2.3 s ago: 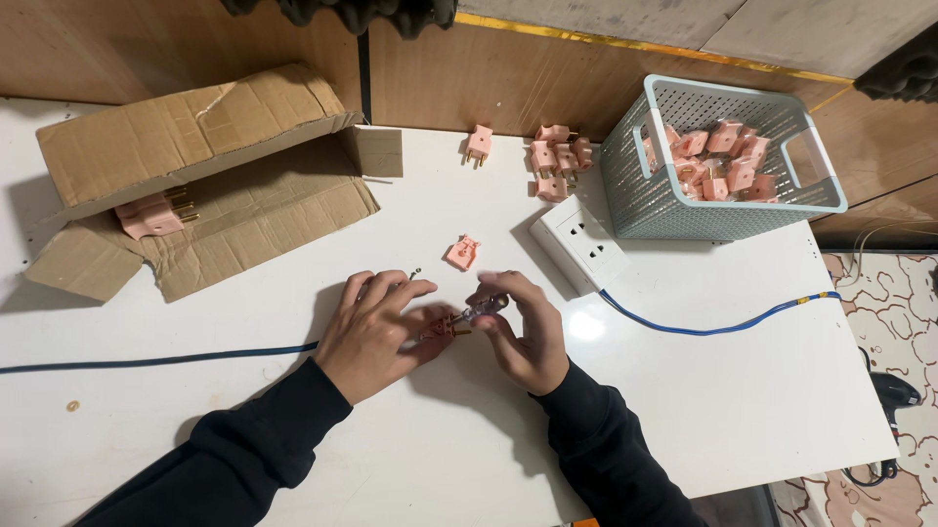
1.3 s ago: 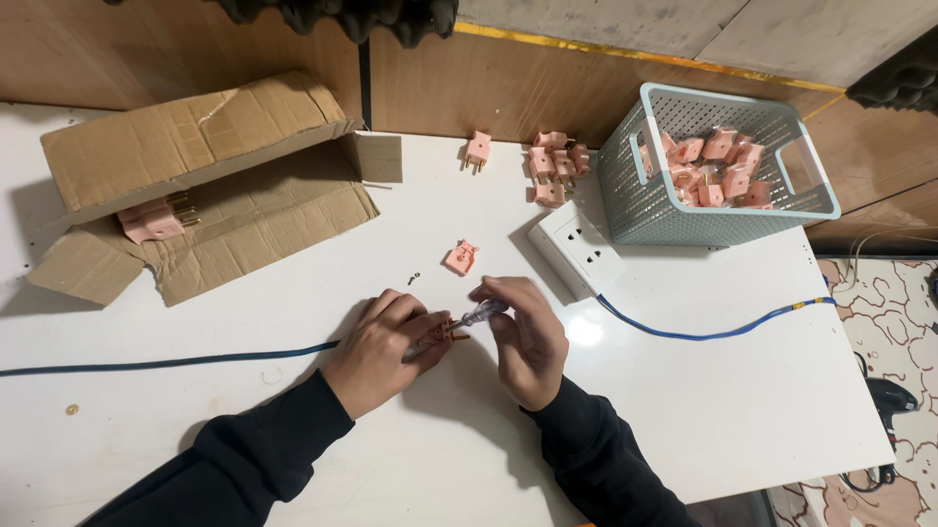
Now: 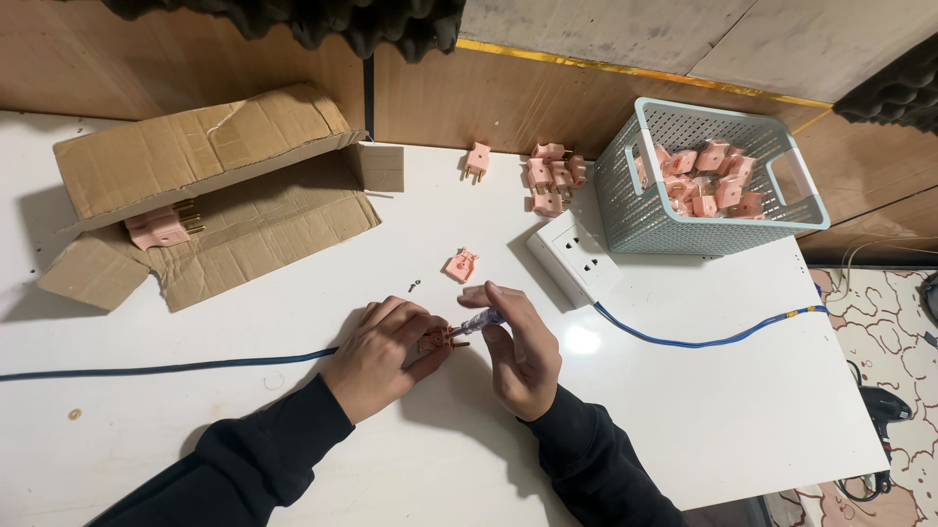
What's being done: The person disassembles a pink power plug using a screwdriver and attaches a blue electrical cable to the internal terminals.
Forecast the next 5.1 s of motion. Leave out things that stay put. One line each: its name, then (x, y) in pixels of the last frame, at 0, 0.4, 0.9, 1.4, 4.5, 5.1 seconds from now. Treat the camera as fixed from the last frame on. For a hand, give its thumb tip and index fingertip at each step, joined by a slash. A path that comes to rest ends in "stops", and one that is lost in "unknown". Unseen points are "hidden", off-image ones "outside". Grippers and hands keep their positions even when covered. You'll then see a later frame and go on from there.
clear-handled screwdriver: (478, 322) (472, 332) (467, 328) (477, 322) (505, 285) (498, 295)
right hand: (486, 327)/(487, 283) (468, 339)/(470, 304) (465, 337)/(477, 293) (474, 327)/(485, 291) (523, 272)/(545, 242) (513, 281)/(535, 252)

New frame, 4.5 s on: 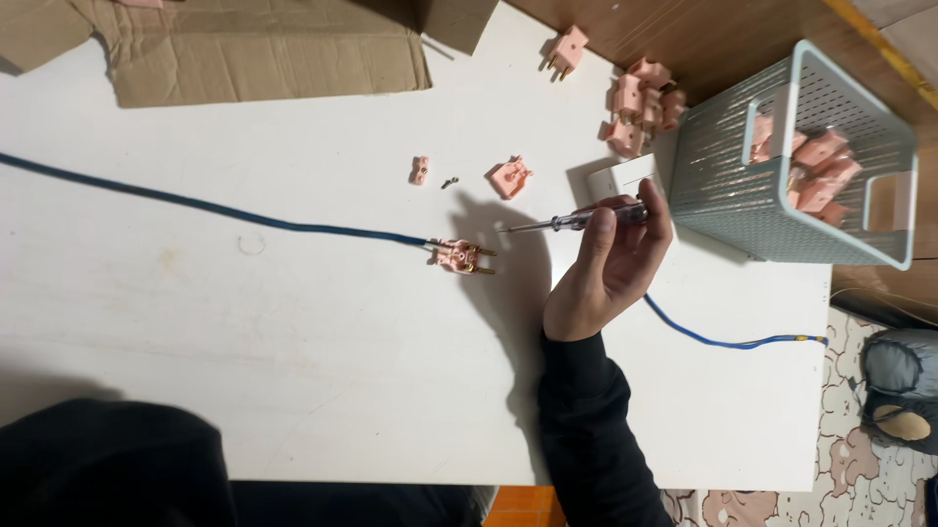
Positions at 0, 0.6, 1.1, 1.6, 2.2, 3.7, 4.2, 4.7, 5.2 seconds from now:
clear-handled screwdriver: (577, 220) (566, 229) (581, 230) (541, 248) (530, 243) (535, 241) stops
right hand: (607, 211)/(651, 184) (596, 218)/(637, 193) (603, 226)/(636, 202) (537, 240)/(580, 215) (520, 244)/(566, 205) (542, 250)/(568, 207) (551, 255)/(571, 206) (558, 260)/(577, 204) (549, 255)/(586, 201)

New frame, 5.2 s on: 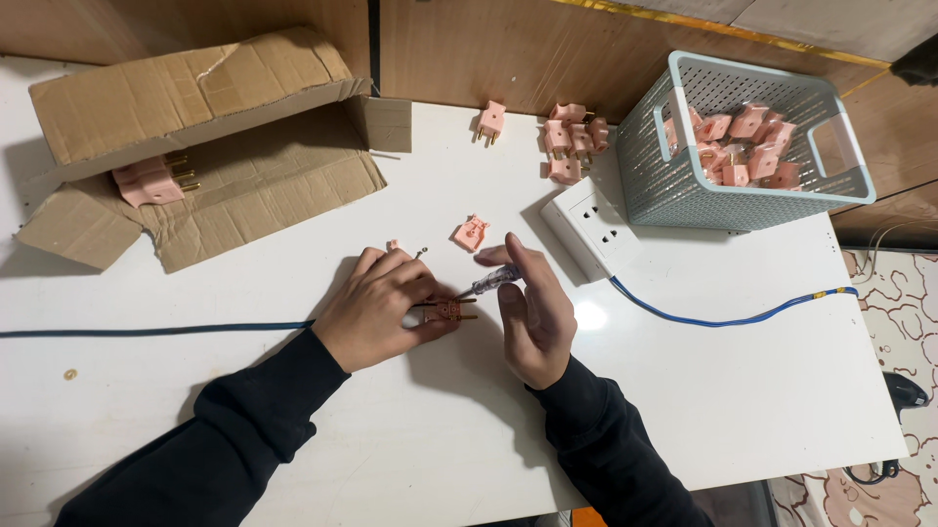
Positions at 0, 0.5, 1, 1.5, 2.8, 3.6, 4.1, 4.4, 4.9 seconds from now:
right hand: (502, 288)/(511, 238) (498, 287)/(510, 235) (500, 289)/(503, 238) (499, 288)/(503, 241) (494, 283)/(507, 256) (497, 289)/(493, 257) (479, 300)/(489, 264) (484, 295)/(492, 260) (476, 294)/(486, 254)

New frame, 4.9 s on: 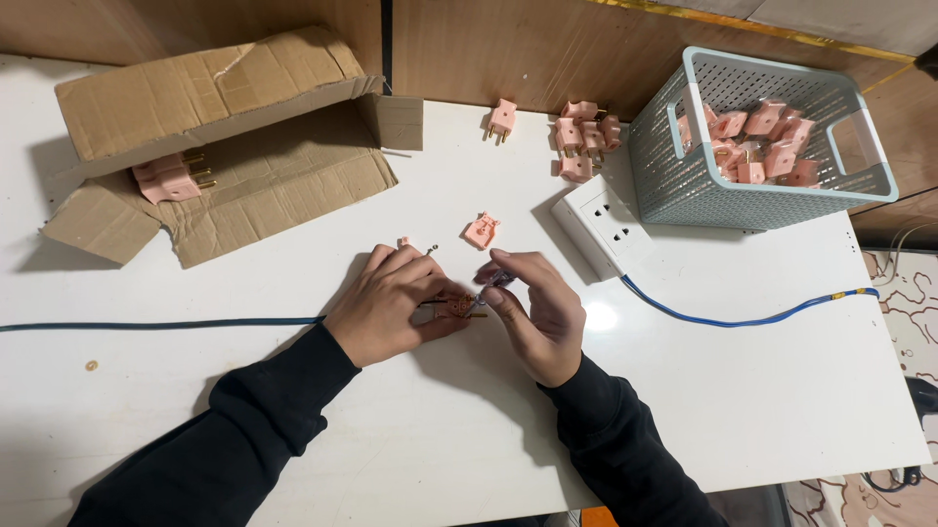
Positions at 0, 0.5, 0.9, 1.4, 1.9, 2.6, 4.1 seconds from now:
right hand: (487, 289)/(497, 249) (498, 283)/(519, 254) (504, 282)/(516, 257) (499, 293)/(500, 257) (509, 289)/(512, 250) (512, 291)/(510, 251) (503, 296)/(514, 248)

